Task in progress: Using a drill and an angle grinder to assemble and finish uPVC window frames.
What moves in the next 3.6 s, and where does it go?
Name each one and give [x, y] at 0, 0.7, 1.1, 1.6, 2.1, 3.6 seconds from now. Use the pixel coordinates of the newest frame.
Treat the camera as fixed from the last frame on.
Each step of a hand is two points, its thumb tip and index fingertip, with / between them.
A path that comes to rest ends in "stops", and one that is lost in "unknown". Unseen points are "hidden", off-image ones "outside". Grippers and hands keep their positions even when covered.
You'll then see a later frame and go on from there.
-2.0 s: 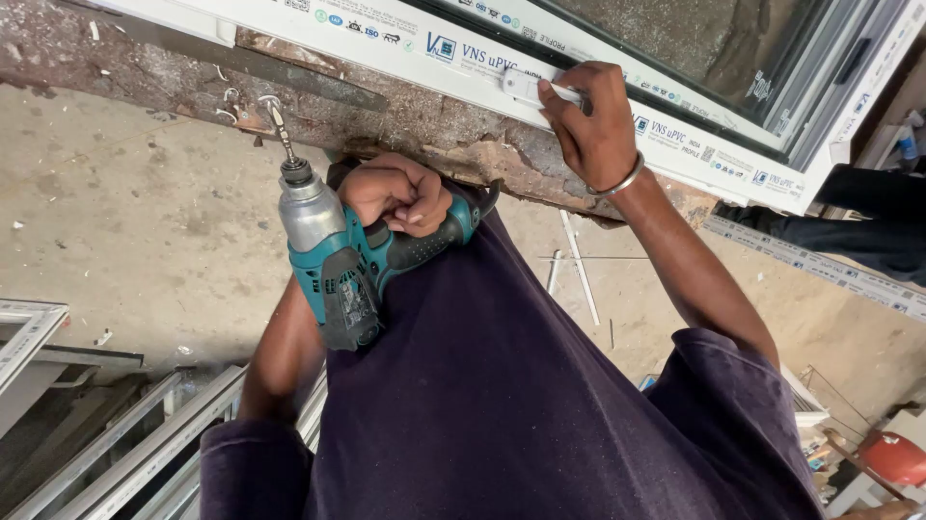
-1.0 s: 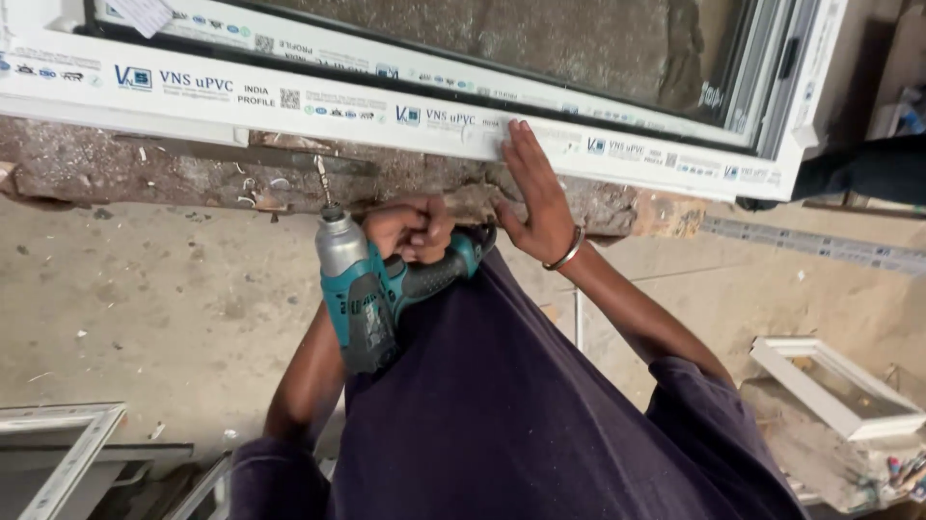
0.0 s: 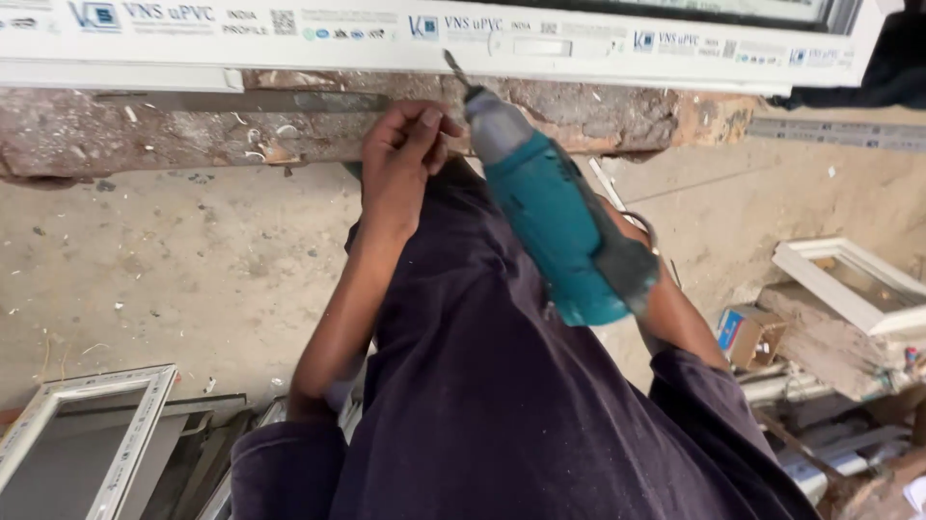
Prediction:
teal electric drill: [547, 214] [691, 151] [725, 142] [829, 97] [818, 50] [704, 59]
left hand: [425, 110]/[438, 110] [488, 83]/[496, 83] [538, 92]/[535, 94] [619, 48]/[620, 47] [597, 47]/[616, 39] outside
right hand: [542, 200]/[492, 190] [683, 220]/[629, 174] [729, 190]/[673, 142] [836, 156]/[775, 70] [811, 101]/[740, 73] unknown

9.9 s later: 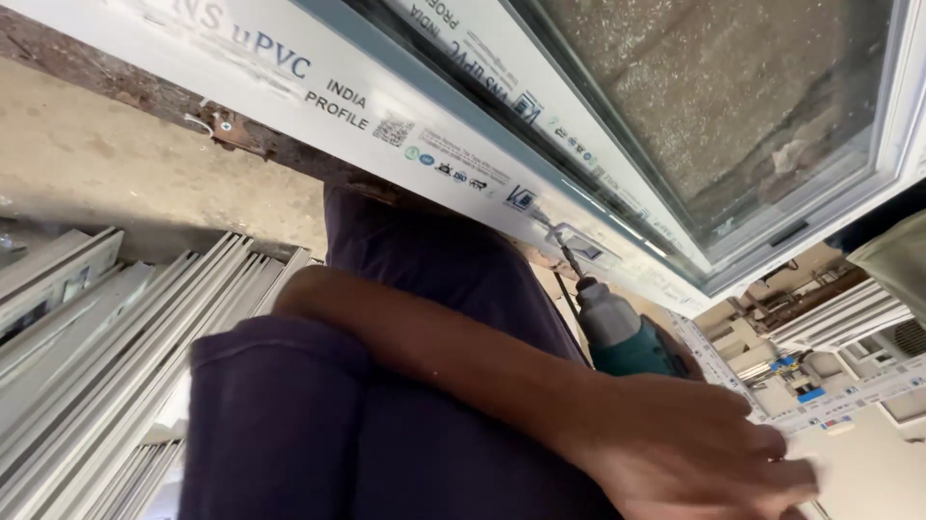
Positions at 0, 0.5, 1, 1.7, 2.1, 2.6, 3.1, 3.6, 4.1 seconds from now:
teal electric drill: [629, 347] [608, 350] [662, 403] [509, 395] [489, 368] [529, 405] [580, 382] [701, 345] [823, 265]
white uPVC glazed window sash: [651, 101] [651, 101] [651, 101] [629, 180] [616, 194] [594, 103] [653, 38] [706, 139] [776, 160]
left hand: outside/[768, 489] outside/[757, 494] [687, 284]/[709, 252] [553, 198]/[538, 169] [558, 203]/[556, 186] [516, 135]/[543, 110] [548, 83]/[532, 59] [678, 207]/[632, 182] [715, 234]/[683, 214]

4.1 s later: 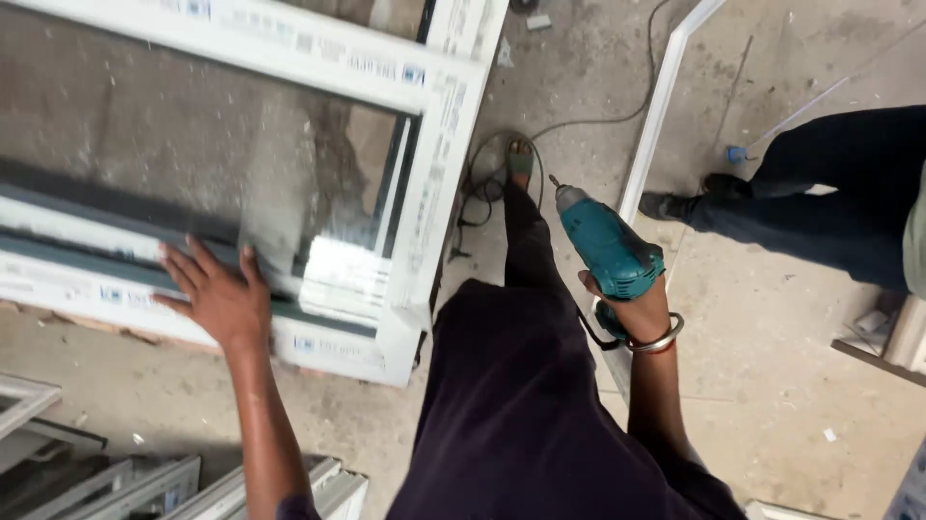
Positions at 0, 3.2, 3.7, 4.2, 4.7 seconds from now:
white uPVC glazed window sash: [188, 152] [207, 196] [261, 185] [230, 203] [226, 194]
left hand: [244, 242]/[184, 233] [219, 293]/[180, 288] [222, 270]/[199, 266] [407, 366]/[366, 363] [423, 381]/[419, 374]

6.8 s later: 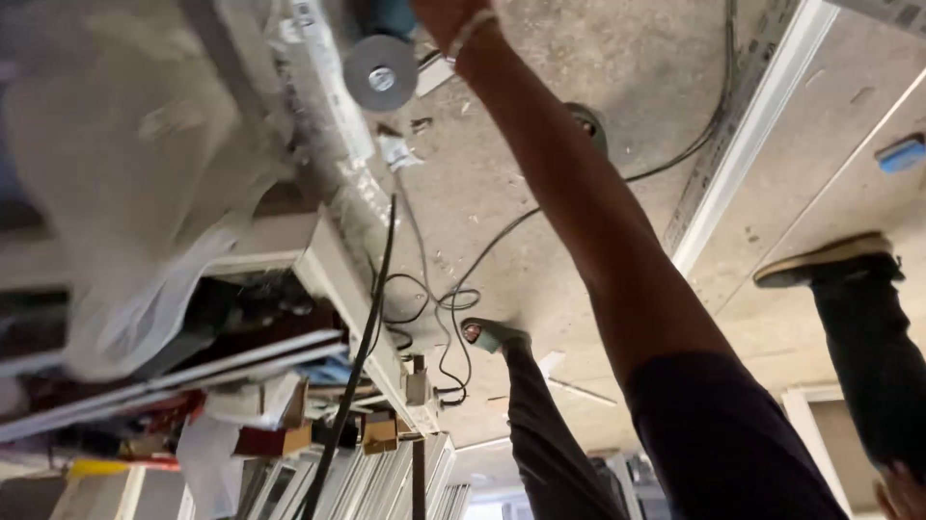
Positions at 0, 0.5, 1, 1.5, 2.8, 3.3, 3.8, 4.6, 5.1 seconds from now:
blue angle grinder: hidden [472, 105] [559, 498] outside outside outside outside outside outside

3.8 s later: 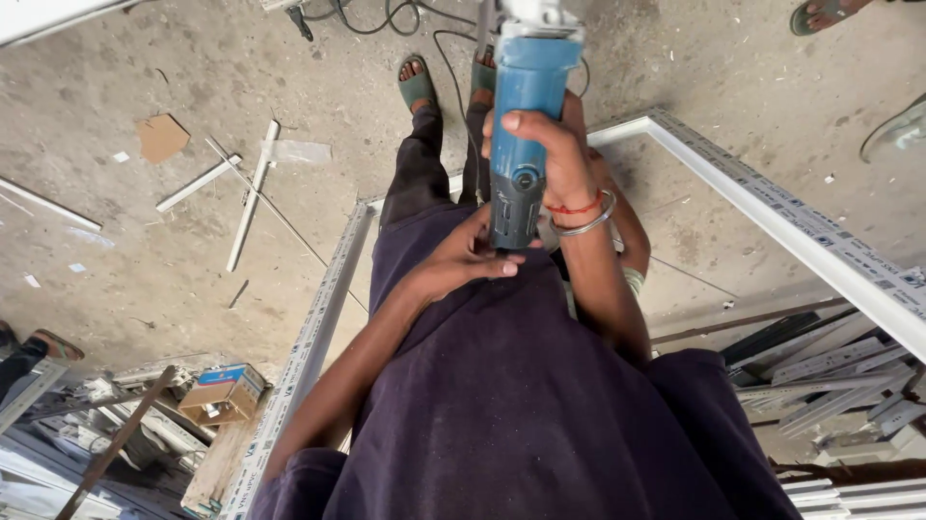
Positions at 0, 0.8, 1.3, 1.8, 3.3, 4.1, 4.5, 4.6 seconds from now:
blue angle grinder: [527, 116] [459, 95] [466, 98] [465, 99] [477, 115] [471, 102] stops
left hand: [520, 264]/[526, 207] [499, 247]/[493, 205] [510, 258]/[505, 211] [513, 260]/[512, 215] [511, 309]/[516, 223] [512, 311]/[521, 229] [521, 319]/[530, 240] [520, 322]/[531, 244]
right hand: [516, 114]/[500, 90] [440, 106]/[434, 102] [449, 104]/[435, 87] [447, 105]/[441, 100] [454, 113]/[441, 98] [454, 108]/[439, 101] [462, 122]/[460, 108] [457, 124]/[455, 115]

